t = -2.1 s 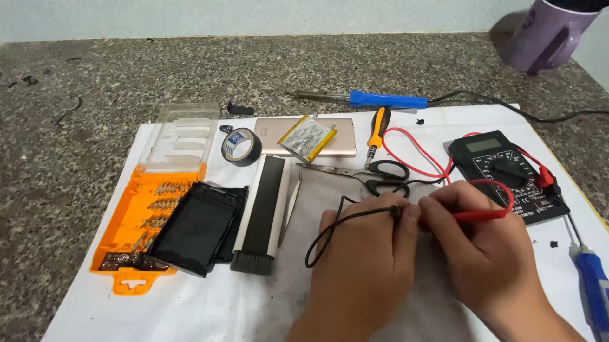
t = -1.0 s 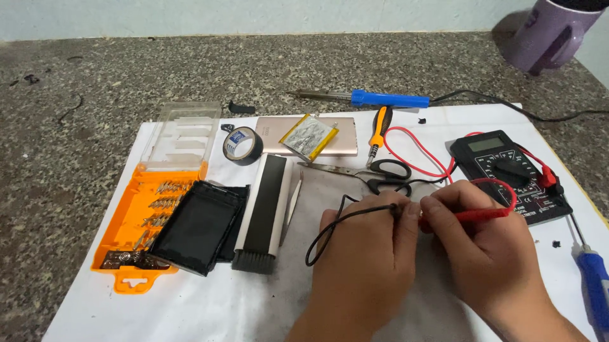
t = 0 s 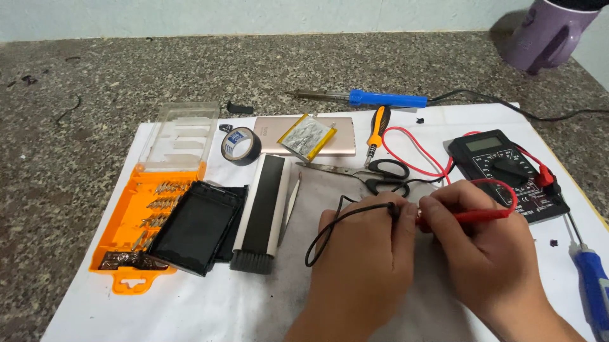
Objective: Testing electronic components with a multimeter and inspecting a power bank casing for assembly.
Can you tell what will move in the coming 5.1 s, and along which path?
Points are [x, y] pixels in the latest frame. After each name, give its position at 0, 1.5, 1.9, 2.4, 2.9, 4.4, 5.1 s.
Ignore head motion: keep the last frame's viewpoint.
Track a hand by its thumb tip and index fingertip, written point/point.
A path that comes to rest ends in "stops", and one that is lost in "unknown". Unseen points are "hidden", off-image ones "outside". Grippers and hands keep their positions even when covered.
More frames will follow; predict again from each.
black multimeter probe: [393, 210] [396, 211] [392, 211] [407, 235] [379, 214] [392, 216] [387, 211]
left hand: [410, 210]/[413, 225] [413, 211]/[418, 223] [411, 207]/[412, 219] [413, 236]/[414, 220] [390, 213]/[399, 206] [412, 210]/[402, 208] [406, 204]/[406, 209]
right hand: [431, 204]/[424, 214] [431, 205]/[424, 216] [443, 195]/[435, 219] [442, 195]/[436, 216] [440, 194]/[440, 219] [445, 198]/[433, 203] [433, 201]/[423, 213]

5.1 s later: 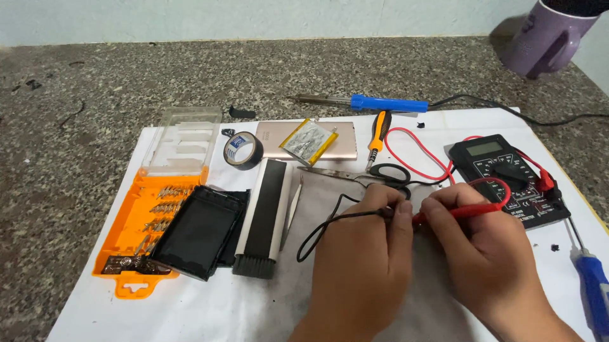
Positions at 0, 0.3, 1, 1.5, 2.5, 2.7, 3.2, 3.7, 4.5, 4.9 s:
red multimeter probe: [457, 213] [460, 212] [467, 212] [462, 211] [462, 211] [471, 213] [467, 212] [463, 212] [471, 213] [468, 214]
right hand: [433, 204]/[423, 216] [435, 202]/[428, 223] [443, 199]/[434, 223] [438, 202]/[429, 224] [439, 202]/[427, 218] [449, 200]/[436, 220] [443, 200]/[432, 222] [439, 204]/[427, 220] [449, 201]/[435, 219] [444, 204]/[432, 221]

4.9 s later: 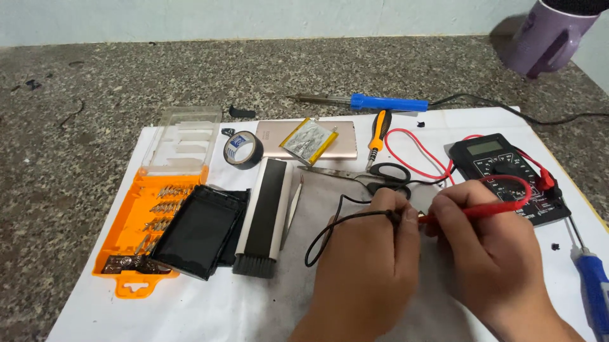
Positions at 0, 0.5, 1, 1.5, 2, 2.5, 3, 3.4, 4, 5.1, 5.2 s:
black multimeter probe: [394, 217] [394, 216] [393, 216] [394, 215] [395, 214] [398, 218] [398, 218] [397, 219] [403, 223] [408, 231] [408, 230]
left hand: [412, 213]/[410, 220] [411, 213]/[409, 221] [414, 213]/[410, 217] [414, 211]/[409, 220] [417, 209]/[410, 219] [419, 212]/[413, 219] [418, 213]/[412, 219] [419, 212]/[414, 216] [424, 216]/[418, 223] [426, 223]/[420, 231] [425, 224]/[421, 230]

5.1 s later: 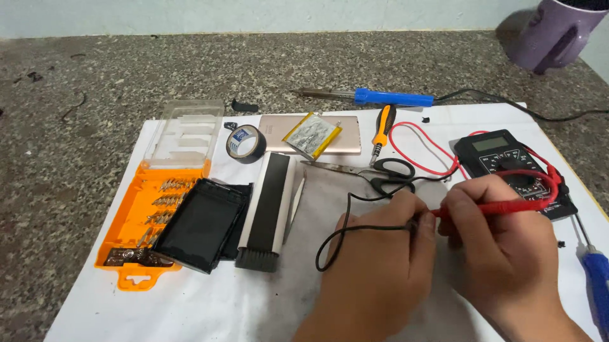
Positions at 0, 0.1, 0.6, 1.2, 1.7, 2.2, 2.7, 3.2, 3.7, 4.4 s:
red multimeter probe: [485, 208] [471, 207] [468, 208] [484, 209] [487, 210] [481, 210] [485, 210] [481, 211] [464, 209] [467, 208]
right hand: [459, 196]/[448, 215] [443, 198]/[433, 216] [441, 199]/[430, 214] [457, 197]/[445, 213] [458, 197]/[446, 215] [452, 199]/[442, 215] [455, 197]/[444, 212] [453, 199]/[441, 212] [440, 203]/[427, 211] [441, 202]/[429, 215]

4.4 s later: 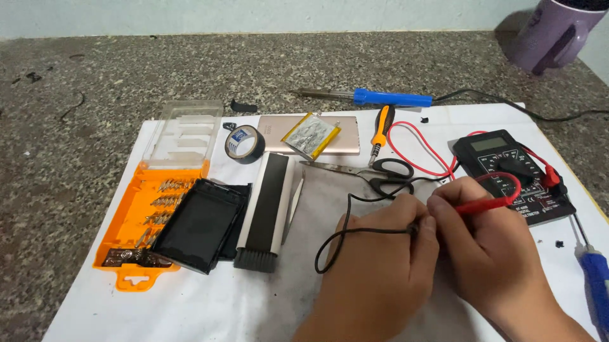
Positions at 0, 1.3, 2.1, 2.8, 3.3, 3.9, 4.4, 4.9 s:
red multimeter probe: [465, 208] [476, 206] [483, 206] [476, 207] [469, 213] [529, 180] [466, 192] [445, 188]
black multimeter probe: [414, 229] [411, 230] [418, 240] [412, 233] [413, 191] [457, 171] [456, 169] [453, 165]
small circuit board with USB ports: hidden [431, 214] [430, 209] [428, 205] [423, 216] [420, 224] [411, 232] [408, 239]
left hand: [431, 222]/[427, 231] [430, 222]/[431, 234] [440, 231]/[434, 244] [439, 217]/[429, 227] [432, 215]/[423, 194] [410, 243]/[409, 226] [414, 247]/[403, 230] [397, 231]/[380, 213]
right hand: [439, 202]/[427, 215] [447, 199]/[442, 222] [457, 197]/[452, 223] [448, 196]/[441, 216] [438, 210]/[424, 187] [520, 152]/[477, 181] [478, 173]/[466, 171] [532, 190]/[523, 251]

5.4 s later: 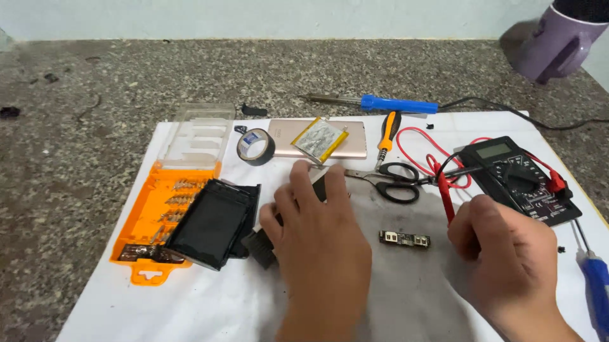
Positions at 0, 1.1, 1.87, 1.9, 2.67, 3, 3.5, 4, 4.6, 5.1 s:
black and white cleaning brush: [285, 214] [492, 199] [454, 197] [447, 200] [431, 205] [432, 204] [467, 188] [466, 202] [442, 206] [463, 202]
small circuit board with USB ports: [404, 239] [392, 229] [391, 242] [390, 242] [390, 243] [392, 243] [395, 240] [379, 251] [379, 251] [388, 248]
left hand: [335, 211]/[337, 172] [401, 254]/[400, 207] [400, 249]/[384, 222] [402, 248]/[384, 222] [405, 252]/[385, 221] [402, 256]/[385, 224] [397, 267]/[384, 235] [380, 276]/[373, 248] [384, 264]/[368, 254] [389, 271]/[371, 256]
right hand: [475, 218]/[467, 256] [466, 224]/[477, 179] [421, 235]/[429, 200] [422, 236]/[430, 205] [415, 234]/[428, 225] [417, 230]/[425, 211] [442, 219]/[448, 182] [434, 246]/[436, 217] [420, 245]/[428, 213] [427, 235]/[443, 205]

